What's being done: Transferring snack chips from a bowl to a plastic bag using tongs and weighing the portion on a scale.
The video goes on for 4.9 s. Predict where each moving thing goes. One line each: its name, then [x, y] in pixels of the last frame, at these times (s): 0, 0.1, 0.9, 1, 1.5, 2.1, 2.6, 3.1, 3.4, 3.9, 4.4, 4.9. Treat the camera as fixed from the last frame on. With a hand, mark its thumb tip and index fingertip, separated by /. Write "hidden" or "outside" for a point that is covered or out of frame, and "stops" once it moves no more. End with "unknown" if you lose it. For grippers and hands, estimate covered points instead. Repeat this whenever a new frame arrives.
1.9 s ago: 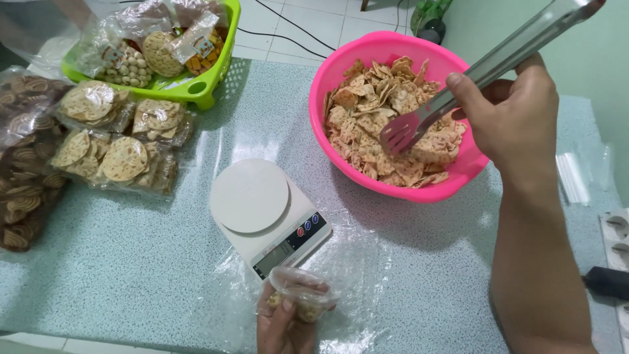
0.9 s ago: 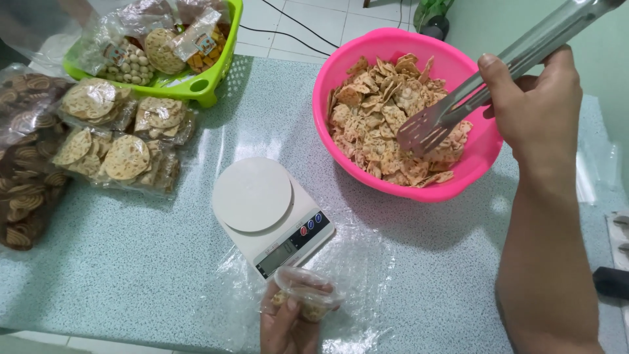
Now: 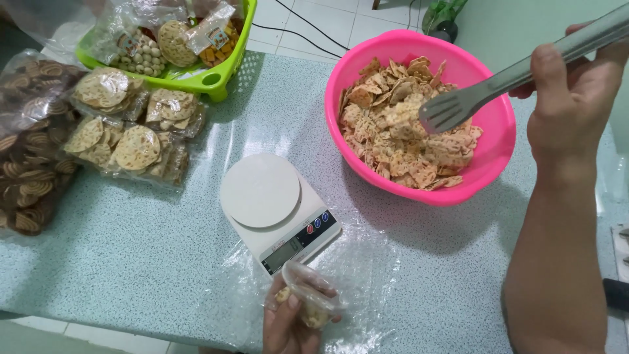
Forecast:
metal tongs: [531, 67] [520, 68] [530, 64] [526, 69] [527, 69] [464, 136] [440, 159] [405, 185] [403, 197] [395, 206] [405, 216] [483, 159]
small clear plastic bag of chips: [308, 296] [307, 296] [308, 294] [306, 294] [311, 292] [304, 292] [303, 287] [299, 289] [293, 296] [289, 285] [294, 288] [305, 290]
round snack chip: hidden hidden hidden hidden hidden [330, 208] [303, 259] [279, 288] hidden hidden hidden hidden
left hand: [300, 297]/[299, 267] [300, 297]/[299, 267] [300, 294]/[308, 274] [299, 296]/[309, 278] [302, 298]/[305, 269] [298, 299]/[301, 274] [297, 285]/[298, 259] [306, 294]/[302, 260] [303, 295]/[298, 274] [304, 309]/[290, 262] [303, 302]/[291, 272] [315, 303]/[298, 260]
right hand: [545, 48]/[569, 36] [509, 63]/[538, 43] [556, 45]/[576, 36] [563, 44]/[576, 30] [512, 72]/[531, 56] [493, 113]/[491, 89] [443, 159]/[433, 131] [390, 204]/[387, 176] [374, 231]/[378, 212] [367, 235]/[391, 217] [387, 244]/[408, 216] [507, 169]/[523, 113]

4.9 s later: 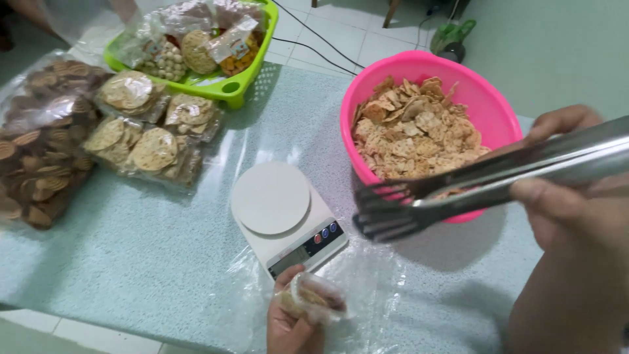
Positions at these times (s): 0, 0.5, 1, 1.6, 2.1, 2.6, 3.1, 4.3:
metal tongs: [496, 179] [550, 104] [564, 97] [531, 96] [557, 89] [548, 94] stops
small clear plastic bag of chips: [313, 299] [313, 317] [328, 320] [324, 319] stops
left hand: [323, 313]/[306, 269] [300, 302]/[302, 305] [325, 326]/[328, 306] [324, 319]/[324, 306] [320, 313]/[322, 304] [322, 316]/[322, 301] [320, 315]/[320, 301] [325, 317]/[322, 301]
right hand: [520, 189]/[536, 136] [509, 115]/[514, 105] [528, 96]/[526, 99] [494, 86]/[506, 94] [538, 80]/[538, 86] [519, 87]/[516, 99] [516, 89]/[518, 93] [528, 86]/[531, 87]

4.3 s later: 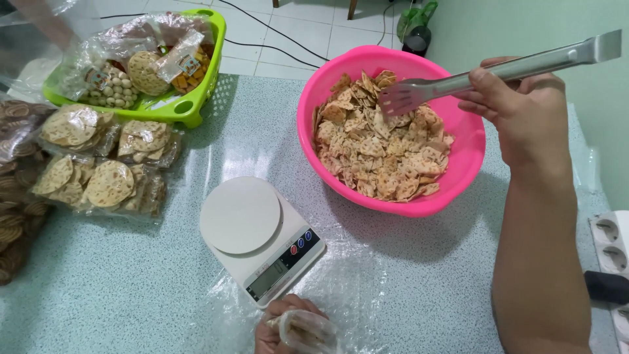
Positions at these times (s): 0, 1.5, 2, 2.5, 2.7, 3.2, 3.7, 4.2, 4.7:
metal tongs: [496, 74] [488, 83] [428, 159] [428, 142] [400, 152] [405, 150] [408, 150] [420, 147] [483, 90]
small clear plastic bag of chips: [304, 331] [289, 308] [223, 275] [228, 164] [238, 174] [264, 192] [263, 190] [265, 194] [248, 186]
round snack chip: hidden [373, 126] [286, 208] [265, 159] hidden hidden hidden hidden hidden
left hand: [305, 331]/[301, 315] [286, 323]/[283, 282] [245, 294]/[163, 245] [265, 192]/[218, 121] [259, 195]/[220, 119] [255, 204]/[273, 176] [265, 218]/[276, 168] [251, 193]/[276, 170] [252, 177]/[255, 166]
right hand: [474, 71]/[478, 72] [503, 65]/[500, 65] [485, 143]/[463, 120] [446, 141]/[435, 119] [407, 152]/[398, 132] [408, 153]/[402, 130] [404, 154]/[399, 127] [424, 150]/[430, 119] [507, 84]/[535, 55]

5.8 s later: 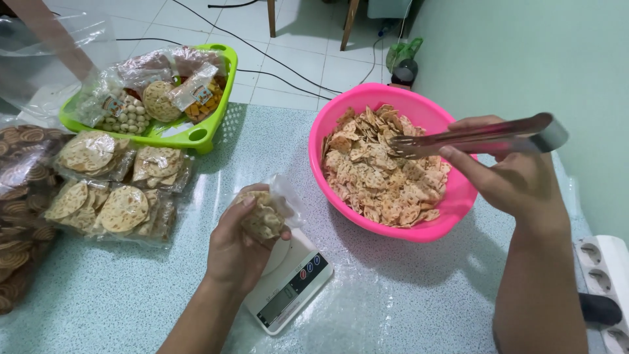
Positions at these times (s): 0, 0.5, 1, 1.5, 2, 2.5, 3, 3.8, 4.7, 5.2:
metal tongs: [472, 140] [461, 146] [472, 141] [485, 133] [512, 136] [507, 119] [515, 114] [478, 129] [427, 162] [424, 176]
small clear plastic bag of chips: [265, 213] [265, 214] [267, 215] [267, 208] [266, 211] [268, 213] [272, 214] [269, 211] [282, 212] [280, 213]
large round snack chip: hidden hidden hidden hidden hidden hidden [402, 137] [354, 151] [290, 204] [283, 213]
left hand: [257, 200]/[268, 191] [255, 201]/[268, 191] [260, 203]/[270, 193] [261, 204]/[244, 169] [260, 205]/[263, 180] [263, 207]/[266, 187] [265, 208]/[268, 188] [269, 202]/[246, 167] [264, 215]/[274, 183] [299, 228]/[277, 180]
right hand: [445, 152]/[449, 134] [434, 164]/[434, 139] [441, 152]/[447, 129] [451, 137]/[459, 123] [473, 137]/[486, 118] [485, 106]/[498, 130] [500, 98]/[537, 101] [521, 112]/[525, 103] [434, 156]/[436, 141] [420, 177]/[432, 154]

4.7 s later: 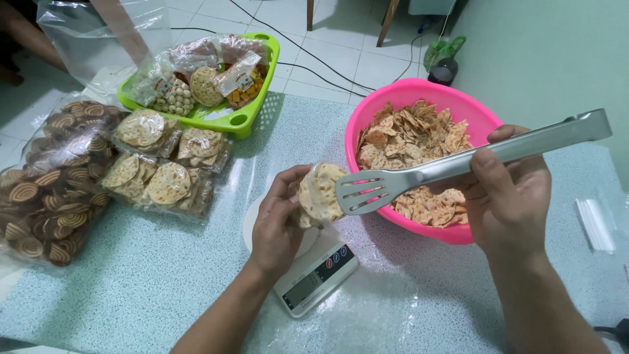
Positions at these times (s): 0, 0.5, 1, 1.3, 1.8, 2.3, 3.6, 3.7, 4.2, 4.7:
metal tongs: [472, 160] [467, 174] [460, 195] [466, 189] [522, 168] [577, 115] [556, 125] [560, 125] [549, 135] [572, 121]
small clear plastic bag of chips: [314, 200] [314, 200] [306, 191] [312, 197] [288, 184] [276, 179] [289, 184] [286, 185] [283, 185] [282, 177]
left hand: [296, 201]/[309, 171] [330, 217]/[314, 168] [329, 219]/[295, 167] [323, 214]/[305, 162] [324, 199]/[284, 152] [283, 190]/[305, 167] [283, 181]/[289, 170] [287, 181]/[291, 171] [281, 177]/[289, 173] [286, 181]/[282, 161]
right hand: [480, 154]/[483, 139] [463, 175]/[478, 152] [437, 199]/[464, 177] [443, 201]/[473, 172] [537, 171]/[585, 153] [537, 113]/[574, 107] [529, 129]/[546, 121] [530, 128]/[545, 120] [514, 147]/[531, 128] [533, 123]/[562, 101]

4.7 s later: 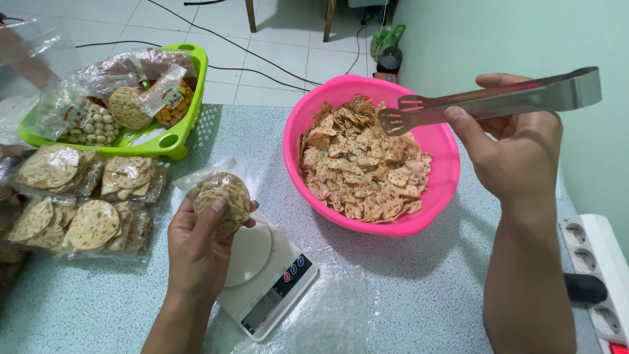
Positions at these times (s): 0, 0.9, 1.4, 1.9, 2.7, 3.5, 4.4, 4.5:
metal tongs: [486, 103] [471, 108] [512, 93] [496, 97] [505, 94] [486, 102] [408, 142] [400, 142]
small clear plastic bag of chips: [218, 198] [217, 200] [220, 201] [225, 203] [229, 203] [229, 204] [261, 230] [263, 233]
left hand: [221, 203]/[217, 181] [223, 205]/[216, 188] [224, 207]/[214, 188] [220, 208]/[222, 186] [235, 205]/[234, 187] [233, 207]/[229, 189] [275, 241]/[272, 222] [278, 243]/[276, 221]
right hand: [453, 109]/[476, 84] [444, 116]/[457, 100] [496, 82]/[502, 83] [479, 98]/[485, 84] [499, 92]/[508, 76] [476, 99]/[477, 99] [431, 139]/[414, 121] [423, 136]/[407, 123]

